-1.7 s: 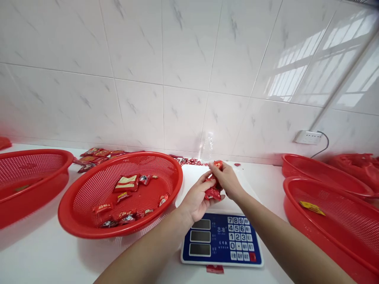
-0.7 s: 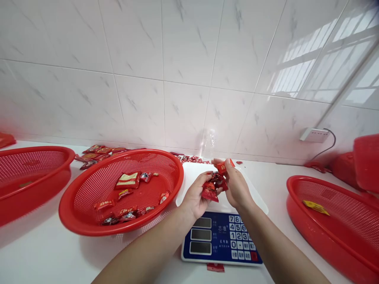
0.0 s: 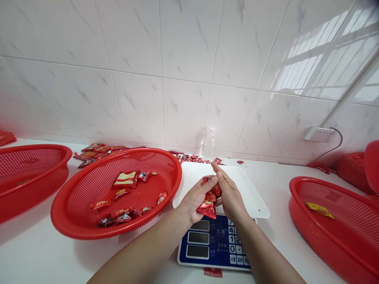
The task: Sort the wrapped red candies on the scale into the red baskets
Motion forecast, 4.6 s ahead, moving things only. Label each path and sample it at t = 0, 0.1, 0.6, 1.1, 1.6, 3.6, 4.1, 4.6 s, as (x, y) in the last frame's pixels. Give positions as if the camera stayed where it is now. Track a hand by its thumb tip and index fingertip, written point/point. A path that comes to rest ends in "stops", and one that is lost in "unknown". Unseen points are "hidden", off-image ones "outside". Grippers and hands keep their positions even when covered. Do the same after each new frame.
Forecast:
bunch of small red candies: (210, 197) (209, 197) (200, 185) (201, 185) (214, 184) (9, 182) stops
round red plastic basket: (118, 192) (118, 192) (118, 192) (118, 192) (118, 192) hidden (118, 176) (161, 129)
bunch of large red candy packets: (126, 180) (126, 180) (126, 180) (126, 180) (126, 180) (126, 180) (117, 161) (155, 149)
red candy with yellow lettering: (121, 193) (121, 193) (121, 193) (121, 193) (121, 193) (121, 193) (115, 178) (154, 162)
left hand: (217, 178)/(218, 180) (220, 179)/(221, 181) (204, 169)/(206, 168) (206, 169)/(207, 171) (214, 174)/(217, 172) unknown
right hand: (219, 172)/(214, 162) (221, 173)/(214, 163) (203, 207)/(201, 181) (210, 200)/(204, 200) (223, 174)/(222, 177) (224, 185)/(221, 186) (223, 185)/(220, 188) (233, 183)/(229, 185)

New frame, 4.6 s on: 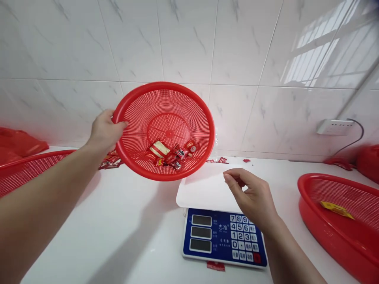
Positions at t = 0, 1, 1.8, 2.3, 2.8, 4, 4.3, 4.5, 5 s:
round red plastic basket: (164, 131) (184, 110) (147, 152) (127, 175) stops
bunch of large red candy packets: (160, 150) (202, 180) (202, 180) (202, 180) (189, 157) (207, 183) (205, 186) (204, 182) (214, 179)
red candy with yellow lettering: (159, 162) hidden hidden hidden (197, 188) stops
left hand: (131, 122)/(124, 116) (138, 119)/(126, 110) unknown
right hand: (227, 178)/(225, 181) (235, 174)/(231, 176) (226, 181)/(221, 173) (217, 200)/(212, 180) (224, 186)/(218, 171) (222, 175)/(213, 165) (215, 182)/(202, 172) (216, 180)/(207, 166) (213, 181)/(217, 161)

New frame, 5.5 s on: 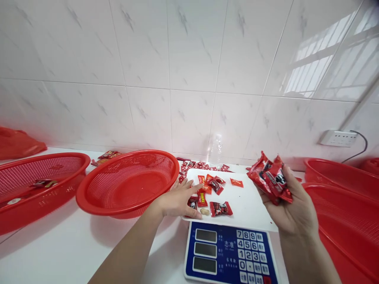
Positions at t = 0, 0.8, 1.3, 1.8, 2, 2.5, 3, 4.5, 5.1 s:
bunch of large red candy packets: (270, 177) (269, 176) (244, 182) (210, 202) (212, 206) (244, 191) (321, 180) (339, 186) (333, 186)
red candy with yellow lettering: (202, 199) (207, 195) (207, 193) hidden hidden hidden (208, 194) (206, 197) (206, 197)
red and black wrapped candy: (192, 203) (201, 195) (192, 179) hidden hidden hidden hidden hidden hidden
left hand: (203, 219)/(204, 184) (211, 200)/(210, 194) (201, 171)/(198, 177) (201, 174)/(210, 180) (203, 175)/(217, 173) (213, 185)/(215, 173) (218, 203)/(215, 184) (226, 178)/(221, 182) (233, 196)/(227, 179)
right hand: (283, 168)/(278, 162) (286, 167)/(280, 161) (253, 175)/(254, 163) (212, 195)/(220, 180) (215, 195)/(221, 180) (249, 177)/(244, 173) (346, 170)/(332, 166) (378, 176)/(348, 168) (371, 175)/(336, 165)

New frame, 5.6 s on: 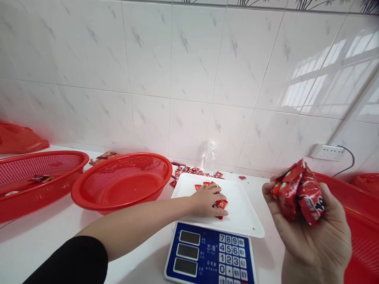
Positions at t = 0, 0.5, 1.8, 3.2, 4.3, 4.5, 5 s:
bunch of large red candy packets: (298, 192) (296, 192) (205, 200) (164, 167) (167, 169) (167, 169) (171, 165)
left hand: (228, 216)/(228, 202) (226, 211)/(226, 201) (216, 219)/(217, 184) (168, 164)/(167, 159) (173, 166)/(172, 161) (173, 166)/(172, 161) (172, 163)/(171, 153)
right hand: (321, 184)/(301, 175) (317, 182)/(299, 173) (216, 196)/(215, 173) (205, 203)/(202, 197) (199, 203)/(197, 206) (200, 202)/(198, 207) (202, 198)/(201, 200)

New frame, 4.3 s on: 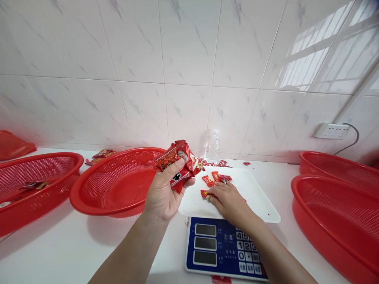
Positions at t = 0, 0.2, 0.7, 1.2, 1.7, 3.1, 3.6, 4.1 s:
bunch of large red candy packets: (178, 165) (177, 165) (181, 160) (176, 160) (170, 161) (174, 165) (170, 166) (171, 163)
left hand: (184, 161)/(181, 155) (184, 160)/(181, 155) (182, 157)/(180, 145) unknown
right hand: (212, 195)/(209, 198) (212, 194)/(210, 199) (214, 189)/(212, 191) (220, 187)/(219, 189) (220, 186)/(217, 188) unknown

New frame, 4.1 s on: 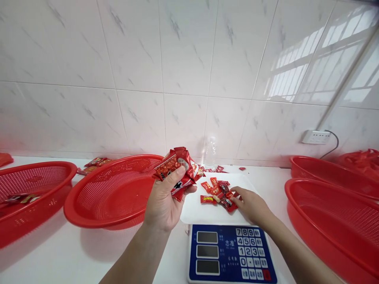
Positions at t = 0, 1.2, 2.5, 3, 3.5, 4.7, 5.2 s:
bunch of large red candy packets: (178, 170) (186, 173) (185, 174) (185, 174) (187, 174) (184, 175) (188, 175)
red candy with yellow lettering: (208, 200) (208, 200) (208, 200) (208, 200) (208, 200) (230, 180) (274, 204)
dark red wrapped candy: (228, 204) (228, 203) (226, 186) hidden hidden (374, 260) (374, 260)
left hand: (186, 169)/(179, 163) (192, 171)/(188, 165) (190, 171)/(190, 166) (192, 172)/(191, 165) (193, 172)/(192, 165) (190, 172)/(190, 165) (193, 174)/(191, 168)
right hand: (234, 197)/(230, 192) (228, 206)/(223, 196) (220, 186)/(223, 188) unknown

